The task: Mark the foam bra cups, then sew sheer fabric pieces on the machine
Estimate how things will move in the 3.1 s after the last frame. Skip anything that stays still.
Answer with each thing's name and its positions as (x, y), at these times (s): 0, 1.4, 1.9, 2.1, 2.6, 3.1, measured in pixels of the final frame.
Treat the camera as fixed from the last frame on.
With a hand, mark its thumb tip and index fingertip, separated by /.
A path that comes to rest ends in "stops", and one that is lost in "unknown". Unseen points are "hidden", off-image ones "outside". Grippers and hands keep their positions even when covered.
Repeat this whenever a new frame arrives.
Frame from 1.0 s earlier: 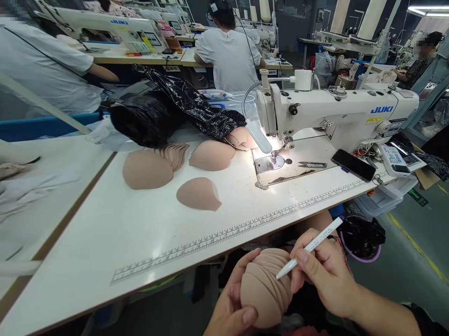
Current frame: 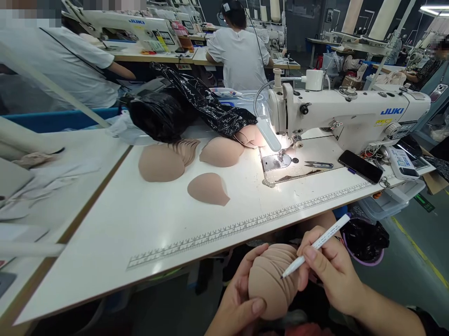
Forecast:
white marking pen: (316, 245) (330, 224) (317, 225) (324, 226) (320, 232) (314, 236)
stack of beige foam bra cups: (273, 280) hidden hidden hidden (264, 261) hidden
right hand: (303, 249)/(298, 263) (317, 222)/(309, 226) (311, 220)/(308, 236) (318, 219)/(314, 235) (312, 229)/(309, 242) (306, 231)/(304, 244)

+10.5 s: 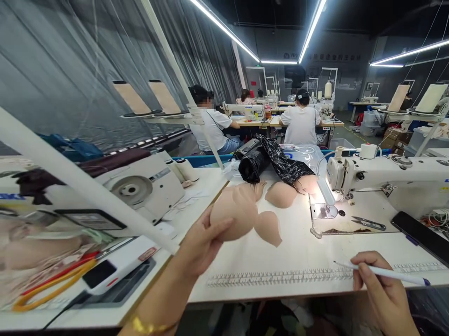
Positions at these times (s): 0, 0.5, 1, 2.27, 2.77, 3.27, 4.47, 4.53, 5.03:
white marking pen: (382, 273) (355, 242) (359, 246) (363, 245) (366, 247) (370, 248) (392, 229) stops
stack of beige foam bra cups: (234, 212) (234, 203) hidden (230, 203) stops
left hand: (236, 216)/(234, 199) (232, 191)/(229, 186) unknown
right hand: (359, 264)/(350, 265) (348, 242)/(341, 250) (348, 243)/(341, 251) (345, 241)/(336, 248) unknown

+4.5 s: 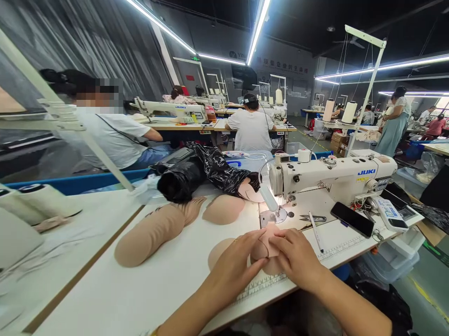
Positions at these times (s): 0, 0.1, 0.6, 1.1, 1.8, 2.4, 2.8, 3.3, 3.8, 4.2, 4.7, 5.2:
beige foam bra cup: (267, 244) (266, 244) (263, 240) (231, 245) (219, 253) (219, 253) (219, 253) hidden hidden hidden hidden hidden
beige foam bra cup: hidden hidden hidden (273, 242) (271, 239) (293, 229) (298, 231) (298, 231) (298, 231) hidden hidden hidden
beige foam bra cup: hidden hidden hidden hidden hidden (274, 252) (275, 249) (215, 253) (215, 253) (215, 253) (215, 253) hidden
beige foam bra cup: hidden hidden hidden hidden hidden hidden hidden (271, 252) (269, 250) (295, 225) (297, 230) hidden
beige foam bra cup: hidden hidden hidden hidden hidden hidden hidden hidden hidden (270, 251) (271, 252) (222, 254)
left hand: (261, 256)/(267, 233) (260, 255)/(266, 232) (255, 259)/(264, 237) (225, 238)/(235, 235) (208, 252)/(200, 240) (246, 258)/(272, 239) (249, 242)/(266, 240) (198, 276)/(214, 268) (224, 277)/(232, 263) (244, 260)/(266, 233) (247, 243)/(258, 250) (212, 274)/(218, 252)
right hand: (276, 252)/(267, 242) (280, 247)/(268, 241) (319, 234)/(307, 236) (299, 248)/(288, 241) (286, 242)/(281, 232) (312, 230)/(303, 230) (316, 238)/(310, 244) (288, 265)/(284, 245) (289, 260)/(282, 246) (312, 230)/(308, 226) (292, 258)/(285, 250) (313, 231)/(308, 229)

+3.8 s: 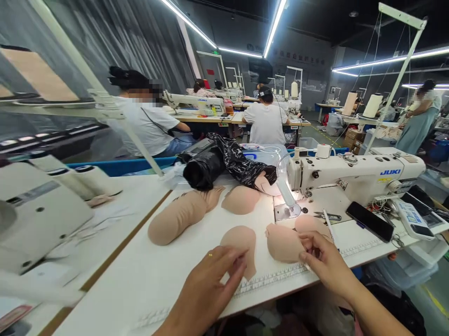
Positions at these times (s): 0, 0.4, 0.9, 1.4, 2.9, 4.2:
beige foam bra cup: (283, 243) (310, 221) (312, 225) hidden hidden hidden
beige foam bra cup: hidden (285, 244) (285, 244) (239, 242) (242, 244) hidden
left hand: (243, 263)/(249, 251) (260, 249)/(282, 226) (263, 233)/(273, 241) (232, 259)/(236, 239) (289, 197)/(287, 192) (164, 238)/(179, 224)
right hand: (303, 255)/(297, 240) (328, 228)/(323, 223) (306, 253)/(300, 244) (329, 228)/(323, 226) (335, 242)/(328, 237) (241, 258)/(244, 236)

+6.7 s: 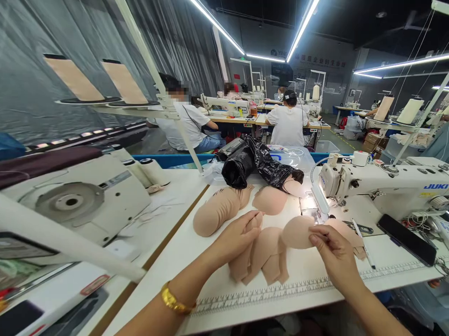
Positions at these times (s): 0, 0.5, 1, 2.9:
beige foam bra cup: (300, 232) (334, 230) stops
beige foam bra cup: (242, 257) (235, 250) (229, 245) (279, 208)
beige foam bra cup: (267, 246) (267, 246) (247, 246) hidden
left hand: (259, 229)/(264, 215) (252, 227)/(252, 207) (246, 218)/(246, 210) (278, 199)/(277, 201)
right hand: (314, 235)/(310, 231) (340, 230)/(331, 224) (255, 261)/(249, 245) (318, 250)/(316, 230)

